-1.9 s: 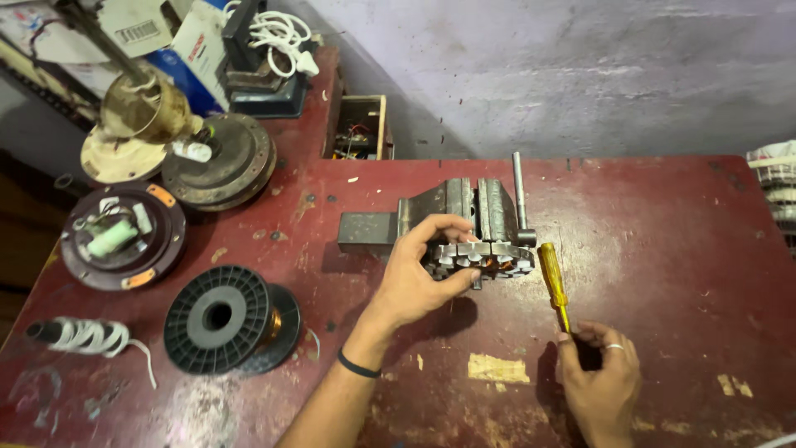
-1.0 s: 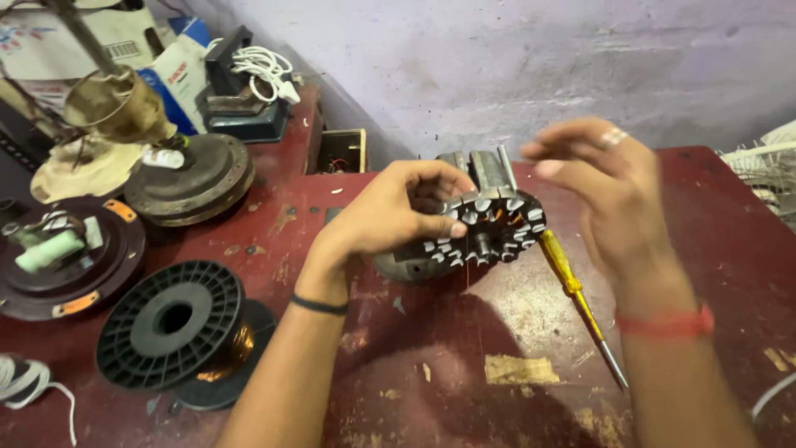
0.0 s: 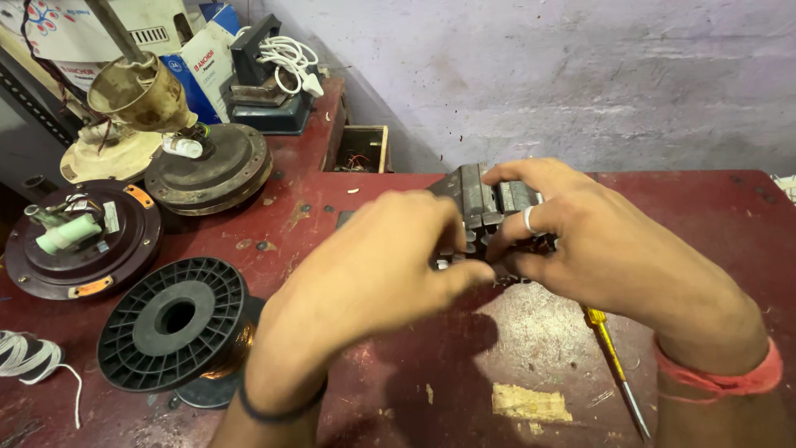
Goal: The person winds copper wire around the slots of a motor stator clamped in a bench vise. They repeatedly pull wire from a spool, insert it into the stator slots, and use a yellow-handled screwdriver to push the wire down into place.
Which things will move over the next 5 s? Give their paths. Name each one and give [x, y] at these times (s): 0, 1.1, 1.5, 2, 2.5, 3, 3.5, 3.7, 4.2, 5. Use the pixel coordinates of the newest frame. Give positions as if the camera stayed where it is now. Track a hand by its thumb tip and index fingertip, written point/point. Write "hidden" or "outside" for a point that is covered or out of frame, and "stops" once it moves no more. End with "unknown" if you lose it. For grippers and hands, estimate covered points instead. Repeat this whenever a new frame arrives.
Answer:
left hand: [474, 285]/[442, 256] [495, 224]/[465, 266] [498, 230]/[468, 263] [487, 271]/[452, 293] [475, 289]/[454, 302] [493, 259]/[450, 282] [489, 258]/[455, 280] [494, 253]/[458, 280] [504, 252]/[472, 274] [477, 228]/[494, 196]
right hand: [513, 268]/[492, 256] [537, 272]/[534, 231] [525, 253]/[502, 205] [508, 256]/[485, 208] [527, 221]/[497, 211] [531, 230]/[508, 203] [525, 260]/[507, 221] [527, 260]/[505, 219] [531, 259]/[507, 218] [538, 272]/[505, 210]

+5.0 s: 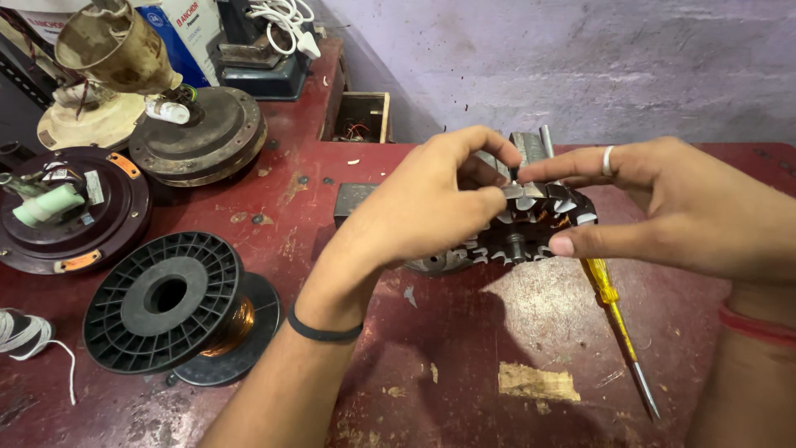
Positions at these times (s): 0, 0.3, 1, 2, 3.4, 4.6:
thin copper wire strand: [517, 199] hidden hidden hidden [517, 218] [508, 231]
left hand: [494, 199]/[512, 164] [485, 169]/[520, 157] [524, 153]/[538, 152] [496, 202]/[529, 158] [509, 161]/[488, 179] [492, 179]/[505, 196]
right hand: [557, 247]/[522, 180] [573, 238]/[583, 172] [495, 237]/[531, 255] [557, 221]/[564, 229] [520, 259]/[542, 243] [508, 257]/[533, 253]

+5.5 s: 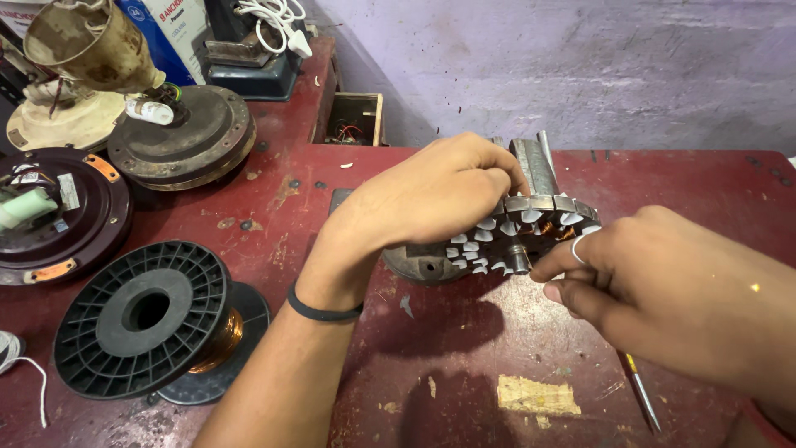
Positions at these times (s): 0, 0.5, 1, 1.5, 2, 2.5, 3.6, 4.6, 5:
thin copper wire strand: [527, 255] [508, 255] [514, 282] [499, 294] [505, 281] [497, 278] hidden hidden hidden
left hand: [495, 182]/[519, 196] [519, 195]/[524, 209] [516, 223]/[520, 207] [522, 233]/[513, 206] [519, 233]/[516, 203] [520, 227]/[529, 185] [500, 277]/[488, 268] [537, 168]/[489, 211] [527, 174]/[495, 198]
right hand: [579, 297]/[552, 284] [503, 285]/[514, 286] [561, 333]/[542, 332] [521, 364]/[549, 378] [533, 372]/[542, 377] [520, 422]/[577, 411] [554, 234]/[547, 184] [566, 244]/[557, 227] [552, 229]/[536, 188]

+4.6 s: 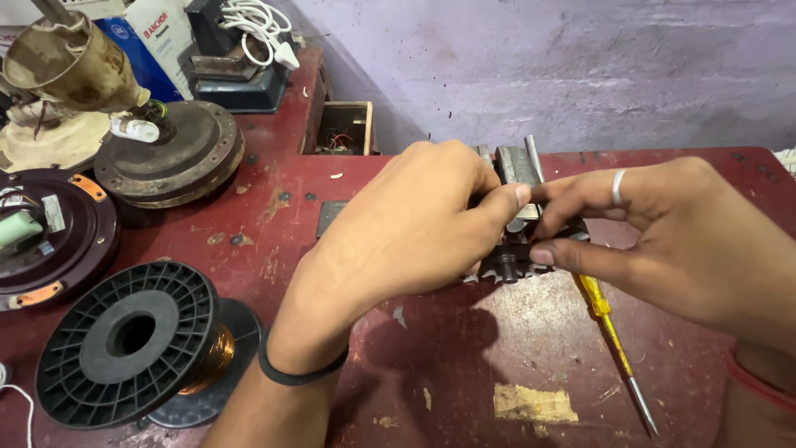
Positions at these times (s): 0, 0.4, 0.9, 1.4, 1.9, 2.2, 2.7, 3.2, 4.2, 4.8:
left hand: [517, 188]/[473, 230] [508, 194]/[479, 217] [492, 274]/[453, 280] [480, 306]/[457, 310] [502, 357]/[480, 349] [508, 399]/[494, 392] [544, 354]/[454, 328] [510, 299]/[538, 302] [507, 444]/[509, 408] outside/[513, 436]
right hand: [551, 260]/[542, 242] [537, 244]/[520, 204] [526, 254]/[507, 209] [532, 252]/[507, 221] [525, 246]/[508, 228] [544, 253]/[527, 224] [642, 182]/[637, 210] [642, 172]/[644, 207] [531, 252]/[564, 214] [523, 249]/[560, 219]

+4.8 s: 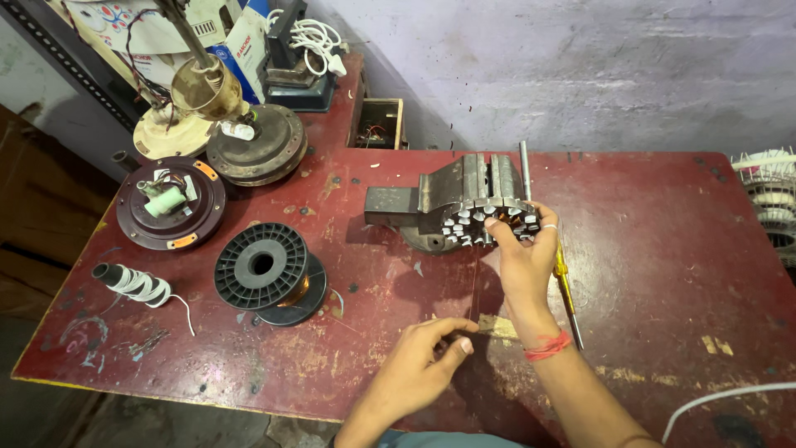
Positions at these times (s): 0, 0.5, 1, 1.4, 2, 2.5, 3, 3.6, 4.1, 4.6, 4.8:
black spool of copper wire: [270, 274] [270, 274] [270, 274] [291, 267] [243, 283] [306, 332] stops
thin copper wire strand: [474, 284] [469, 282] [472, 272] [482, 266] [491, 277] [472, 303] [478, 300] [480, 269] [485, 269] [491, 267] [496, 247]
left hand: [469, 343]/[474, 327] [453, 360]/[462, 332] [342, 315]/[343, 277] [275, 259]/[251, 238] [255, 302]/[212, 251] [348, 364]/[324, 300] [477, 227]/[486, 244] [457, 312]/[476, 318] [478, 309]/[488, 319] [479, 292]/[489, 302] [479, 236]/[493, 233]
right hand: [493, 221]/[520, 203] [507, 229]/[542, 212] [478, 295]/[465, 297] [490, 306]/[481, 320] [523, 329]/[511, 348] [474, 374]/[459, 371] [458, 394]/[451, 393] [484, 244]/[474, 235] [502, 264]/[491, 256] [504, 255]/[498, 251] [513, 260]/[506, 260]

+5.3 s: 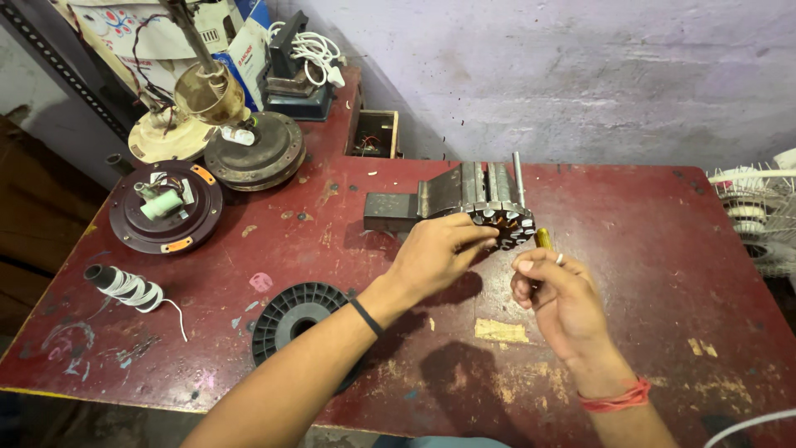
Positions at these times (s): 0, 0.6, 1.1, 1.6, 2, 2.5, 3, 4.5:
thin copper wire strand: [506, 250] [505, 249] [484, 229] [481, 216] [481, 218] [481, 225] [482, 231] [486, 251]
left hand: [492, 246]/[496, 231] [497, 256]/[502, 247] [465, 225]/[474, 229] [464, 203]/[470, 240] [474, 212]/[473, 250] [480, 224]/[471, 258] [476, 233]/[463, 264] [491, 261]/[462, 293]
right hand: [529, 264]/[521, 265] [487, 246]/[484, 222] [501, 228]/[503, 221] [503, 212]/[505, 212] [493, 218]/[512, 203] [487, 221]/[484, 188] [487, 220]/[481, 196] [493, 225]/[484, 199]

